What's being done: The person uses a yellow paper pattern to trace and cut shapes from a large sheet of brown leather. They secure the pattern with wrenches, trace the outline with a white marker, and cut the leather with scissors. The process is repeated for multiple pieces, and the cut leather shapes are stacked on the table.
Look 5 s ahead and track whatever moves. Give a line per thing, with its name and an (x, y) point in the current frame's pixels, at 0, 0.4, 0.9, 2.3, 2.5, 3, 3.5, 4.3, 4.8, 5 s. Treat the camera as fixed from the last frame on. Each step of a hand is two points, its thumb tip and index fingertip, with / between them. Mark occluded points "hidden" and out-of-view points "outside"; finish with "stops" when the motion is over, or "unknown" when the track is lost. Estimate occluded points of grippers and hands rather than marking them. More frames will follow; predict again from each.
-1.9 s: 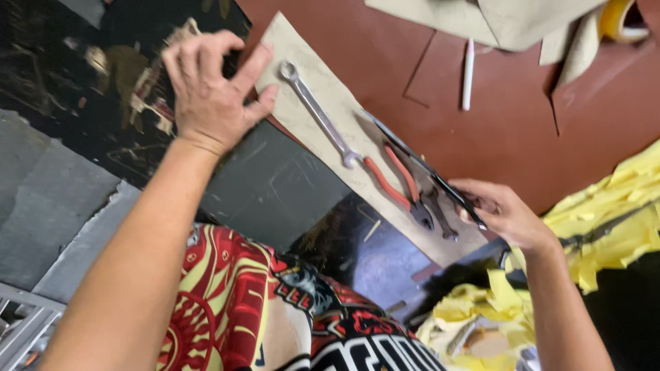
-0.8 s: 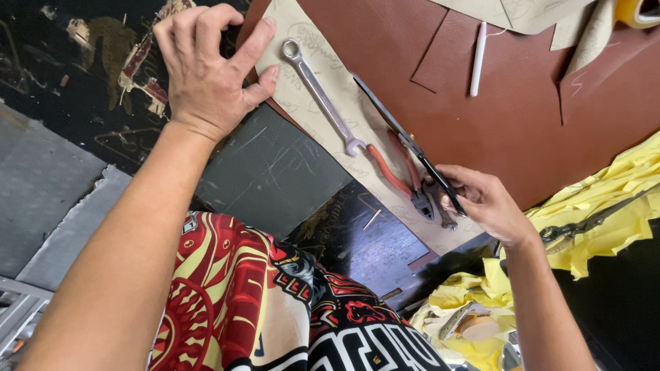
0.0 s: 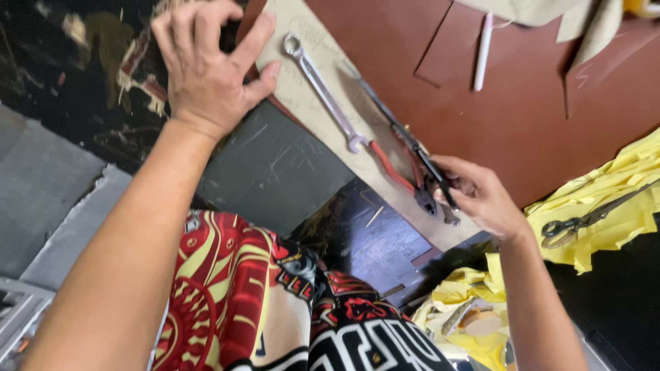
black-handled tailor scissors: (411, 144) (404, 141) (400, 139) (429, 81) (480, 78) (510, 71) (494, 103) stops
thin beige trimming sliver: hidden (332, 45) (332, 45) (332, 45) (332, 45) (332, 45) (371, 169) (392, 235) (420, 186) (420, 186)
left hand: (265, 67)/(266, 26) (258, 68)/(259, 29) (256, 68)/(256, 28) (255, 62)/(253, 19) (251, 62)/(250, 19) (250, 51)/(249, 8) (261, 56)/(252, 12) (250, 33)/(254, 1) (285, 193)/(301, 178) (264, 186)/(277, 170)
right hand: (439, 193)/(430, 163) (432, 188)/(423, 160) (420, 188)/(416, 157) (443, 150)/(433, 128) (468, 147)/(470, 120) (485, 131)/(499, 103) (338, 28)/(332, 16) (387, 242)/(393, 234) (411, 248)/(429, 236) (409, 247)/(419, 235)

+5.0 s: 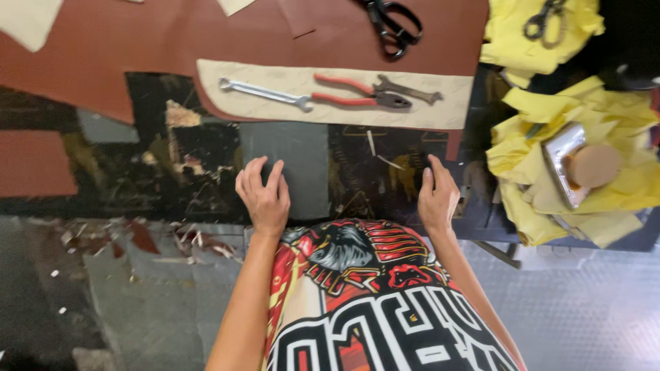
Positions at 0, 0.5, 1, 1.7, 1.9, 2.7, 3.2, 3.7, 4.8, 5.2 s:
flat pointed brown leather piece: (33, 163) (33, 163) (33, 163) (54, 104) (50, 76) (51, 40) (51, 40) (51, 40) (51, 40) hidden
long tapered brown leather piece: hidden hidden hidden outside outside outside outside outside (118, 109) (81, 106)
folded brown leather piece with beige backing: (29, 21) (29, 21) (29, 21) (29, 21) (29, 21) (29, 21) (29, 21) (29, 21) (29, 21) outside
left hand: (281, 179)/(279, 164) (200, 160)/(190, 145) (66, 138)/(34, 124) (97, 110)/(36, 79) (110, 98)/(66, 73) outside outside outside outside outside
right hand: (427, 170)/(431, 156) (348, 118)/(344, 106) (252, 116)/(247, 102) (139, 115)/(125, 86) (140, 113)/(126, 73) (216, 85)/(222, 72) outside (260, 24)/(267, 23) (201, 128)/(205, 120) (202, 115)/(206, 108)

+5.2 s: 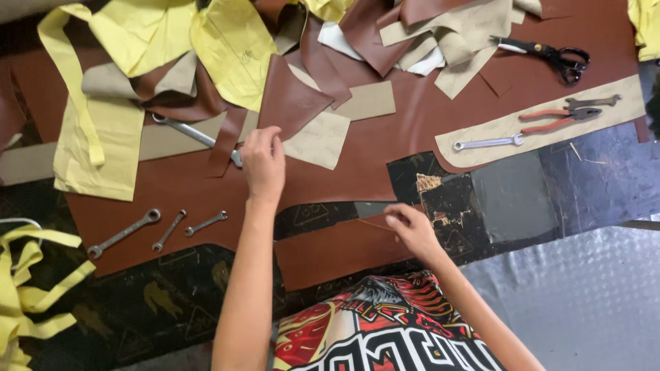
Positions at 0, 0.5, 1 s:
folded brown leather piece with beige backing: (299, 111) (307, 128) (360, 171)
left hand: (275, 140)/(276, 129) (290, 153)/(288, 145) (321, 209)/(301, 189)
right hand: (388, 221)/(386, 214) (361, 224)/(356, 211) (363, 200)/(349, 190)

